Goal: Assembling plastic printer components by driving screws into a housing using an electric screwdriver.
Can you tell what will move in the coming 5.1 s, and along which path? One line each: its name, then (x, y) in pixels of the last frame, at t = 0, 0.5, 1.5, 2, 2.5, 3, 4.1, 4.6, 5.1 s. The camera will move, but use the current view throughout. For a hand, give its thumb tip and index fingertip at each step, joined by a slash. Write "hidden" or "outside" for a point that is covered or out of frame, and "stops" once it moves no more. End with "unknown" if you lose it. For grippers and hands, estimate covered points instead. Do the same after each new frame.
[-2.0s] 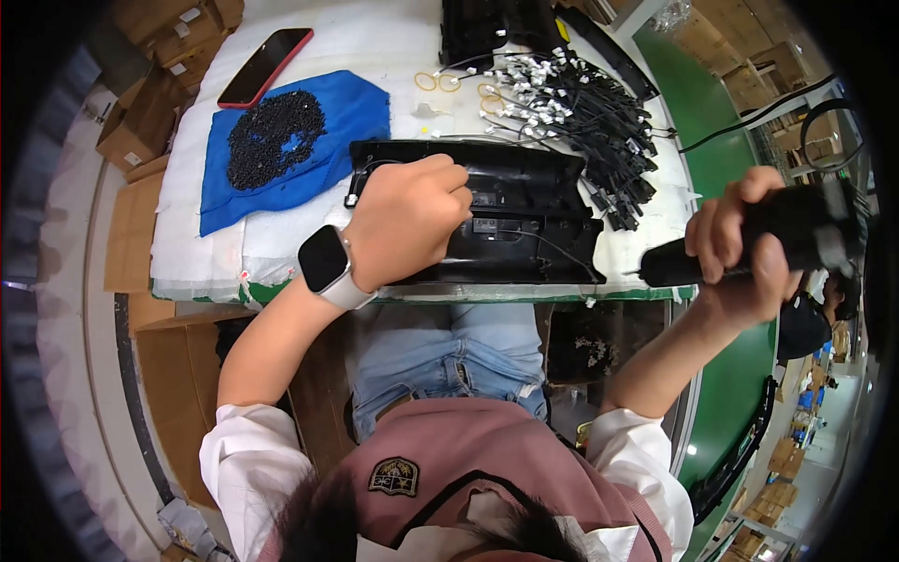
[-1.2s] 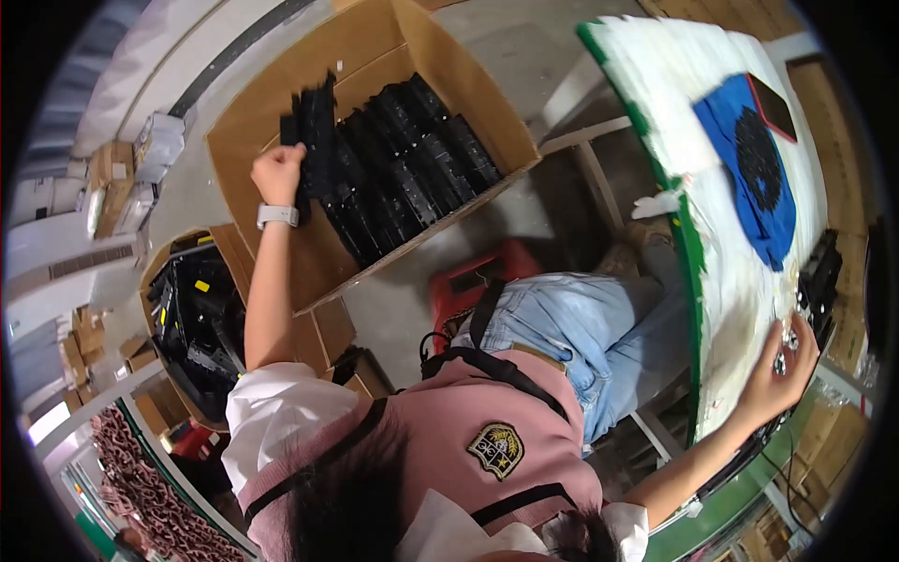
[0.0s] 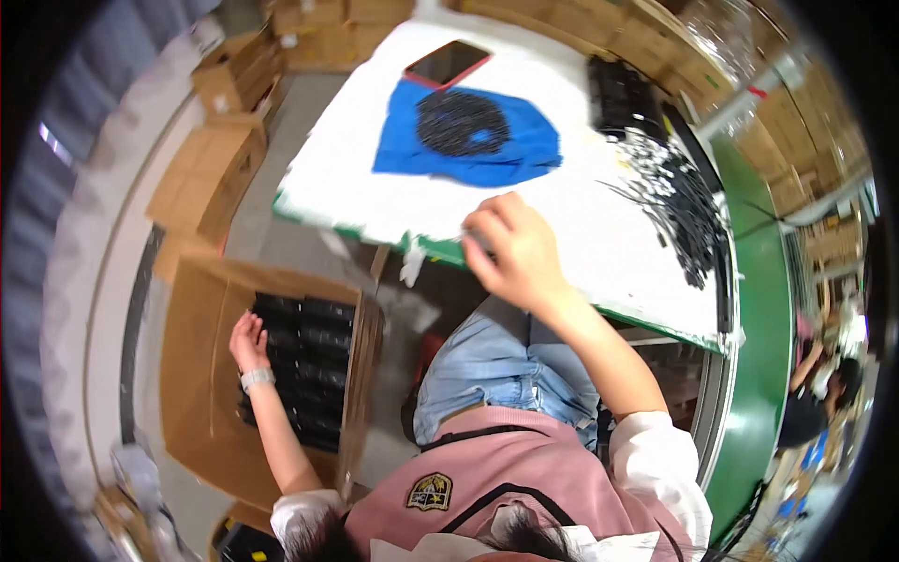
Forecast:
black electric screwdriver: (723, 281) (723, 281) (723, 281) (723, 281) (723, 281) (723, 281) (785, 292) (766, 318) (763, 324)
black plastic housing: (610, 96) (608, 97) (593, 92) (657, 47) (620, 202) (611, 219) (608, 229) stops
black plastic housing: hidden (620, 101) (604, 95) (670, 58) (618, 230) (615, 272) stops
left hand: (245, 321)/(245, 313) (510, 113)/(514, 105) (548, 138)/(554, 136) (530, 110)/(534, 108) (578, 193)/(580, 183) (571, 230)/(577, 210) (589, 181)/(586, 189) (656, 301)/(656, 295) (680, 274)/(684, 257)
right hand: (475, 243)/(478, 229) (600, 90)/(609, 88) (595, 88)/(606, 79) (662, 49)/(672, 35) (645, 261)/(652, 236) (617, 314)/(618, 294) (812, 297)/(803, 250) (808, 341)/(808, 298) (804, 339)/(805, 292)

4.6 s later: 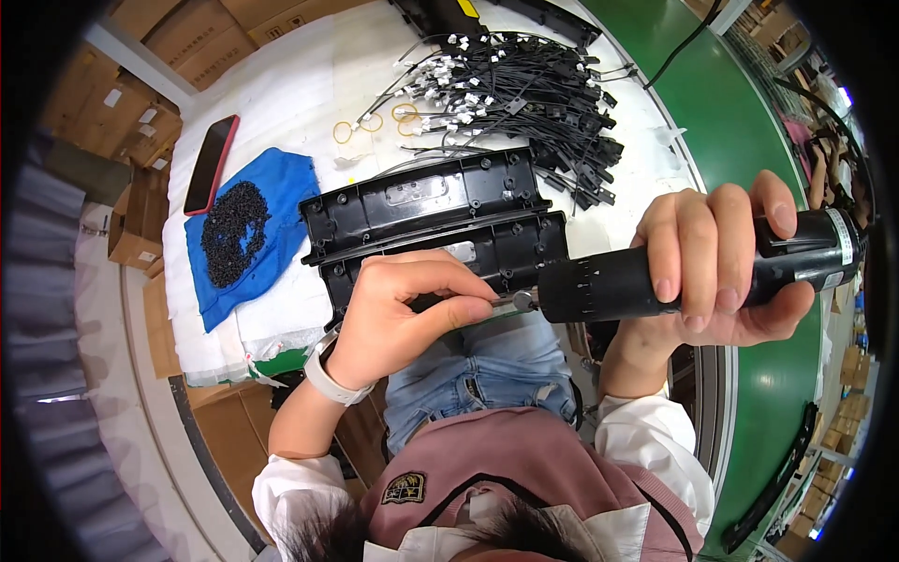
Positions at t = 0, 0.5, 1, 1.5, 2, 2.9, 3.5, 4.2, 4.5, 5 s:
black electric screwdriver: (695, 270) (707, 258) (729, 273) (698, 250) (568, 77) (338, 53) (395, 30) (429, 29) (486, 76) (535, 124)
black cable module with white connector: hidden hidden (484, 55) (388, 131) (421, 187) (411, 197) (400, 194) stops
left hand: (482, 308)/(484, 295) (519, 239)/(520, 204) (477, 56)/(485, 45) (353, 156)/(347, 158) (408, 202)/(395, 203) (408, 208)/(398, 207) (327, 179)/(325, 175) (231, 213)/(229, 209) (312, 203)/(327, 191) (347, 211)/(374, 199)
right hand: (801, 316)/(787, 217) (801, 269)/(779, 178) (784, 293)/(764, 227) (773, 281)/(737, 194) (620, 41)/outside (307, 95)/(342, 63) (367, 49)/(370, 37) (400, 37)/(394, 18) outside (775, 118)/outside

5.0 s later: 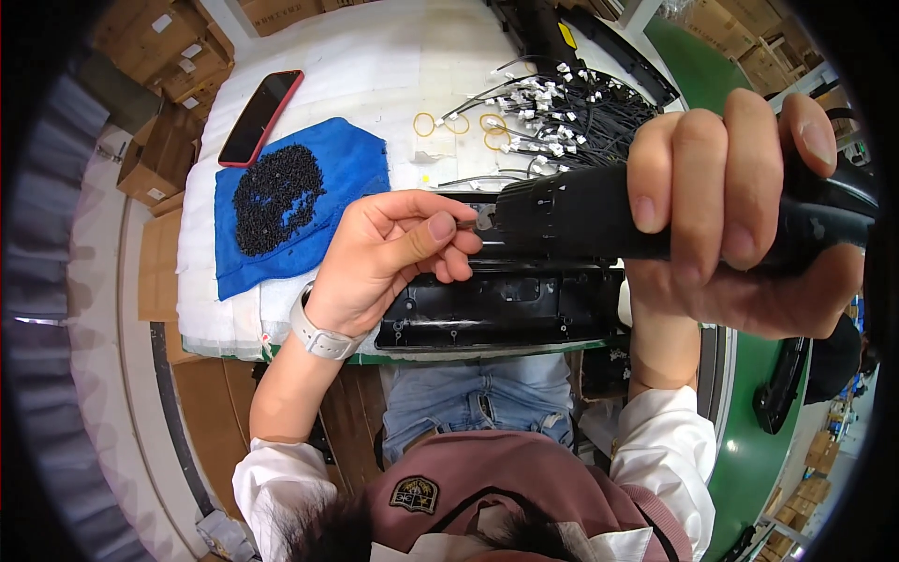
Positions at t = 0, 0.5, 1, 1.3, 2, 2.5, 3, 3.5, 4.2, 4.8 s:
black electric screwdriver: (681, 214) (675, 210) (656, 212) (645, 179) (600, 92) (594, 99) (595, 99) (598, 101) (517, 81) (729, 259)
left hand: (443, 220)/(469, 213) (447, 221)/(469, 208) (441, 224)/(460, 200) (444, 236)/(457, 206) (403, 195)/(419, 194) (410, 210)/(423, 203) (416, 213)/(428, 204) (417, 209)/(430, 204) (421, 216)/(431, 209) (504, 284)/(517, 267)
right hand: (848, 306)/(832, 144) (839, 284)/(811, 134) (835, 282)/(784, 120) (820, 198)/(731, 54) (649, 106)/(611, 64) (574, 55)/(545, 40) (561, 55)/(541, 41) (562, 59)/(540, 41) (437, 130)/(458, 115) (835, 288)/(804, 194)

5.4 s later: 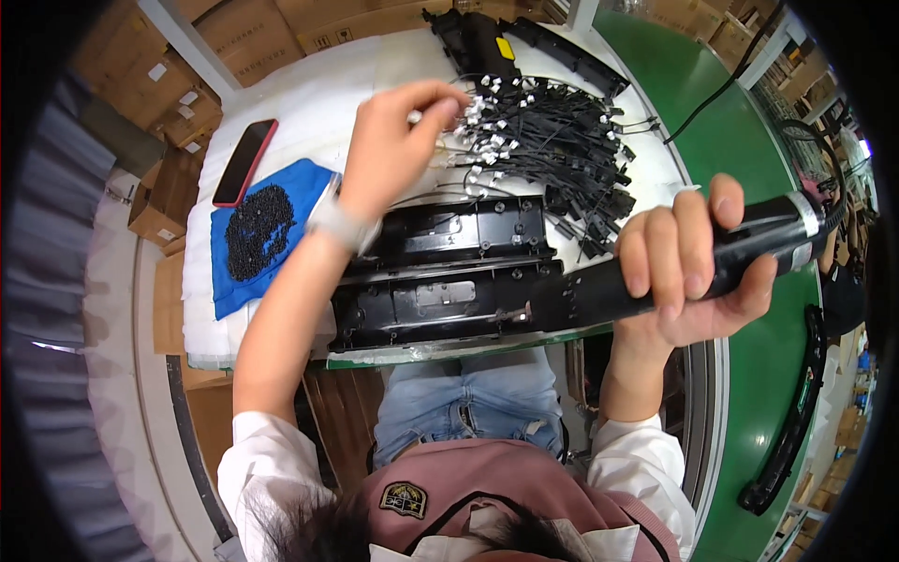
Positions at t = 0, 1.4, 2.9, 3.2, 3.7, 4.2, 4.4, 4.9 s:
black electric screwdriver: (688, 270) (694, 303) (685, 265) (667, 264) (650, 260) (640, 255) (627, 254) (535, 229)
black cable module with white connector: (466, 110) hidden (445, 335) (438, 314) (432, 304) (448, 293) stops
left hand: (461, 116)/(470, 105) (349, 6)/outside (429, 332)/(446, 309) (425, 308)/(433, 285) (405, 299)/(412, 284) (431, 291)/(430, 281) (435, 283)/(425, 277) (432, 298)/(428, 290)
right hand: (781, 274)/(740, 202) (759, 314)/(738, 259) (788, 269)/(754, 192) (775, 268)/(737, 190) (761, 258)/(719, 185) (757, 248)/(708, 175) (751, 251)/(697, 164) (651, 214)/(544, 117)

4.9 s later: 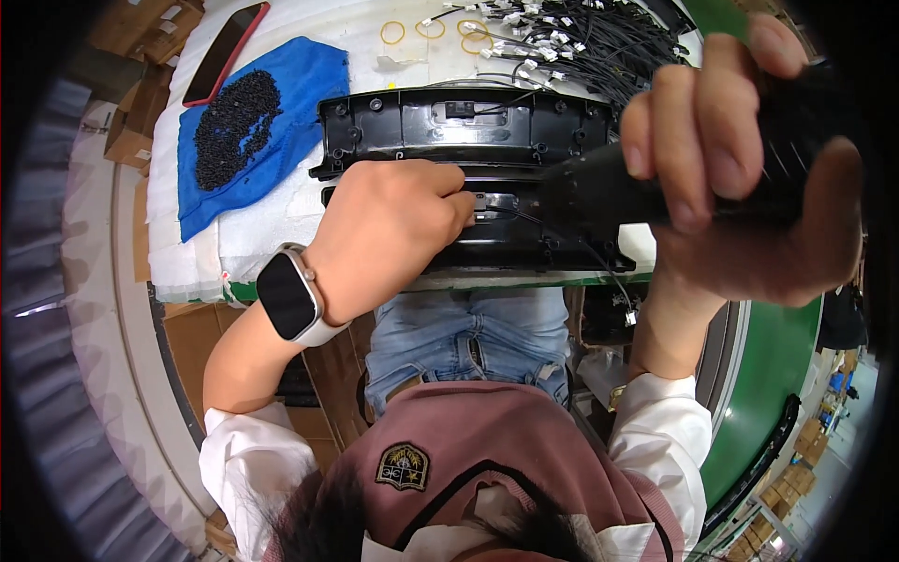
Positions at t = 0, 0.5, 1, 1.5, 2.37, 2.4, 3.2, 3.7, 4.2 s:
black electric screwdriver: (702, 169) (639, 70) (638, 59) (629, 51) (613, 37) (618, 43) (762, 209) (741, 151) (698, 151)
black cable module with white connector: (489, 212) (480, 203) (483, 201) (482, 200) (476, 206) (477, 205) (469, 206) (469, 206) hidden
left hand: (456, 217)/(453, 206) (459, 221)/(458, 212) (459, 220)/(457, 211) (457, 221)/(457, 211) (457, 220)/(453, 212) (457, 219)/(453, 212) (244, 123)/(233, 120) (254, 105)/(252, 105) (433, 214)/(438, 199)
right hand: (860, 238)/(758, 28) (755, 87)/outside (683, 78)/outside (622, 76)/(549, 5) (452, 105)/(464, 34) (440, 104)/(457, 33) (869, 258)/(821, 136) unknown

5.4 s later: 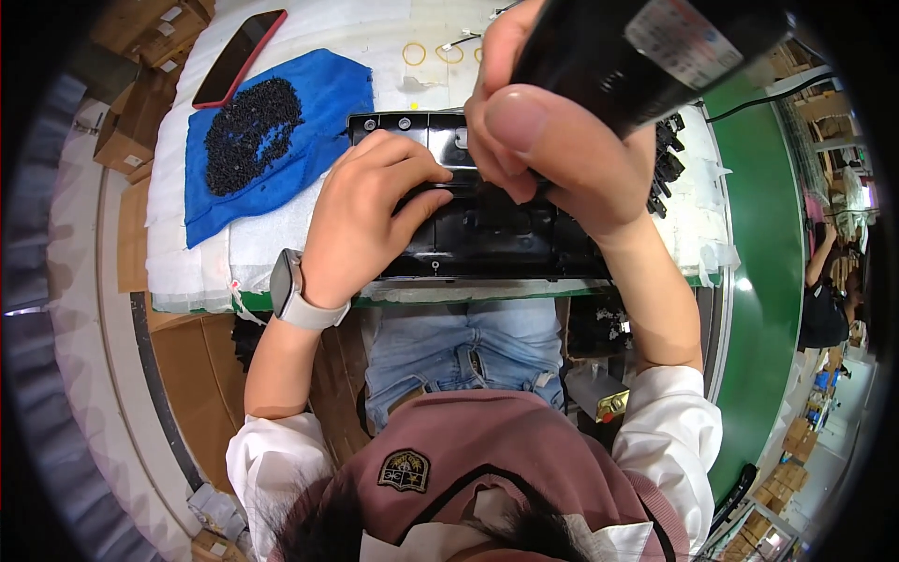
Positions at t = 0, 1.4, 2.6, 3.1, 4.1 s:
black electric screwdriver: (618, 70) (707, 144) hidden hidden (739, 191)
black plastic housing: (457, 146) (398, 32) (327, 408) (300, 411) hidden
black plastic housing: (489, 239) (424, 99) (328, 426) (299, 431) hidden
left hand: (442, 196)/(435, 180) (262, 146)/(231, 114) (368, 419)/(372, 418) (327, 400)/(331, 407) (441, 174)/(449, 161)
right hand: (492, 96)/(489, 45) (696, 142)/(719, 120) (285, 265)/(265, 256) (287, 288)/(264, 274) outside

